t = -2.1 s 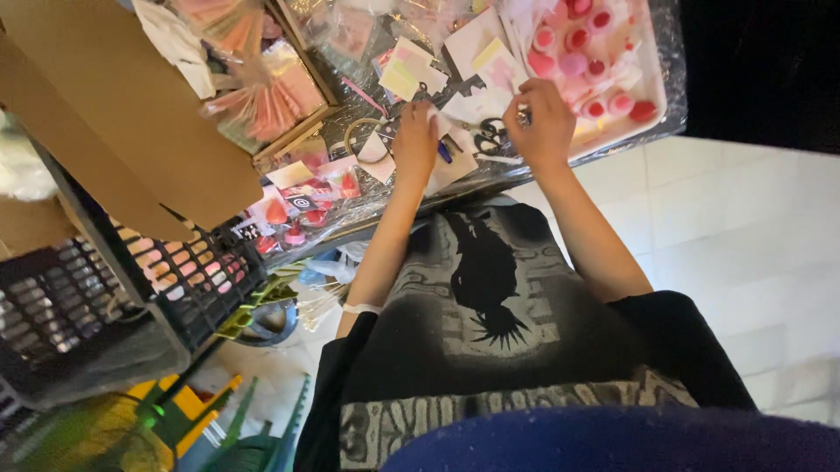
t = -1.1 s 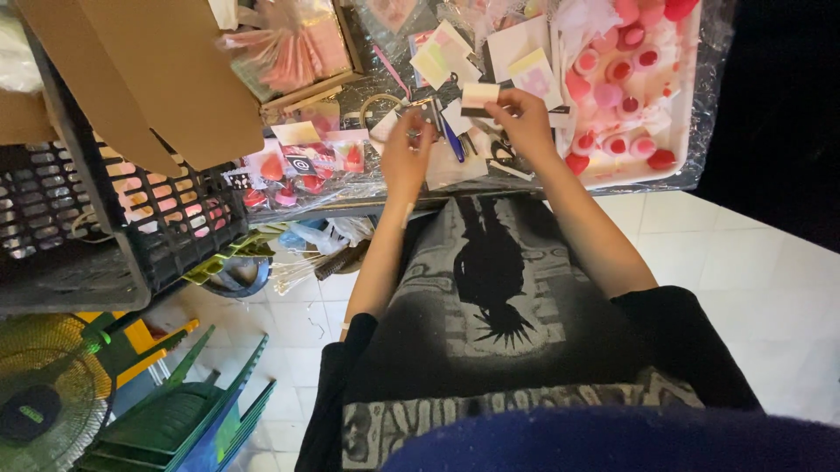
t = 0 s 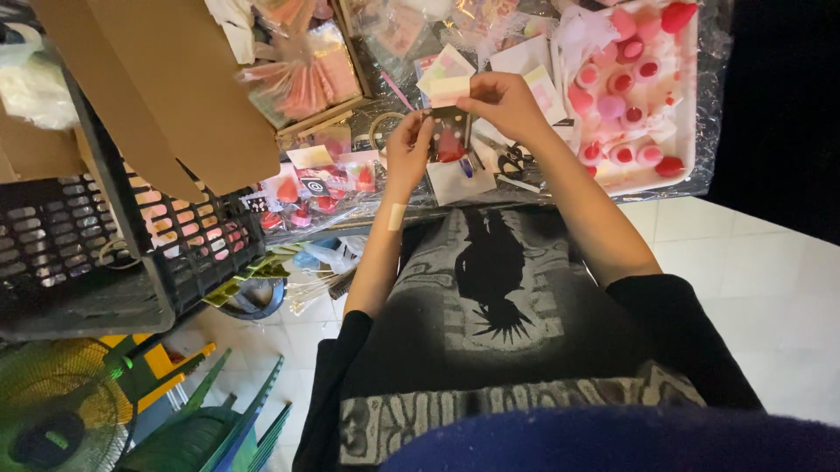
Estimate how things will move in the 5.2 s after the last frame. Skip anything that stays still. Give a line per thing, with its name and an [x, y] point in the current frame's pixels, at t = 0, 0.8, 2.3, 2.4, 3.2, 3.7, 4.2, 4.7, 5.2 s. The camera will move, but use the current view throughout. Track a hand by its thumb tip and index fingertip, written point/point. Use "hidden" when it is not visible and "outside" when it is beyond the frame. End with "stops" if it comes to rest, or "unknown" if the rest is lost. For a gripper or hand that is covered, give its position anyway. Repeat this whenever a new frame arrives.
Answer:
left hand: [431, 121]/[432, 113] [432, 117]/[439, 112] [431, 115]/[436, 112] [430, 115]/[437, 113] [426, 118]/[430, 110] [425, 114]/[431, 108] [435, 119]/[434, 109] [434, 116]/[422, 88] [434, 116]/[439, 104]

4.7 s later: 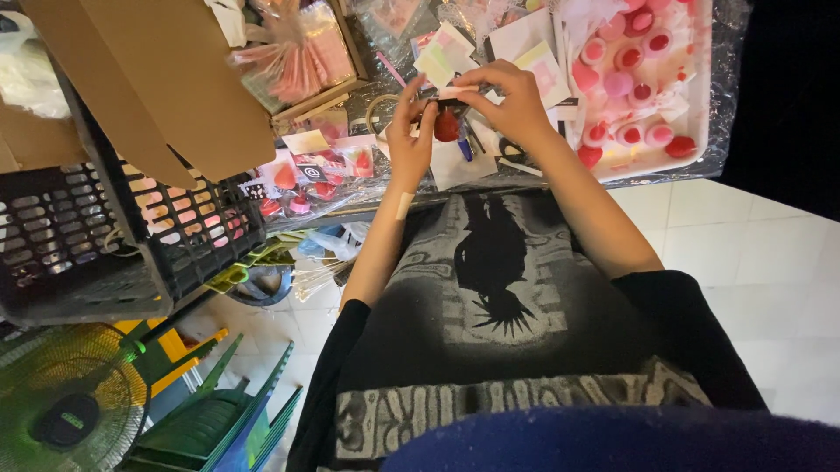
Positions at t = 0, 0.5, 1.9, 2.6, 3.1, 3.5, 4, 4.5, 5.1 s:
black polka-dot packet with red strawberry-shaped item: [448, 122] [454, 123] [439, 93] [442, 103] [439, 120] [440, 120] [426, 110] [445, 108] [444, 111]
small folded cream and pink header card: [455, 90] [458, 88] [434, 58] [447, 63] [447, 92] [448, 100] [451, 101] [452, 65] [450, 68]
left hand: [434, 107]/[421, 77] [434, 106]/[439, 93] [413, 80]/[424, 73] [422, 85]/[430, 79] [425, 84]/[438, 87] [430, 84]/[437, 94] [410, 85]/[423, 91] [420, 91]/[432, 88] [423, 90]/[434, 88]
right hand: [462, 96]/[461, 81] [463, 92]/[460, 79] [466, 62]/[466, 57] [445, 73]/[444, 60] [451, 93]/[447, 87] [453, 101]/[448, 94] [451, 104]/[450, 97] [455, 80]/[459, 61] [453, 82]/[450, 63]

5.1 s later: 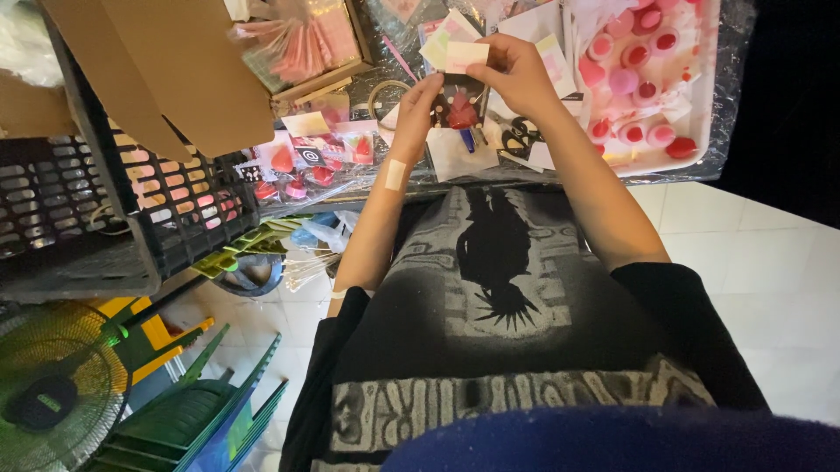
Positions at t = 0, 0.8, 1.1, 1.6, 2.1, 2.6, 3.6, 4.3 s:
black polka-dot packet with red strawberry-shaped item: [458, 101] [462, 102] [462, 102] [462, 102] [464, 102] [457, 99] [433, 100] [442, 118]
small folded cream and pink header card: [467, 56] [471, 56] [472, 56] [472, 58] [473, 58] [461, 53] [451, 129] [454, 142]
left hand: [437, 78]/[449, 77] [440, 79]/[452, 76] [439, 78]/[451, 75] [450, 84]/[457, 83] [450, 83]/[457, 86] [442, 79]/[449, 77] [428, 135]/[434, 121] [441, 156]/[438, 144]
right hand: [470, 71]/[468, 52] [474, 70]/[475, 51] [474, 69]/[475, 50] [473, 70]/[475, 53] [474, 71]/[477, 52] [502, 42]/[492, 33] [465, 112]/[463, 105] [467, 146]/[471, 136]

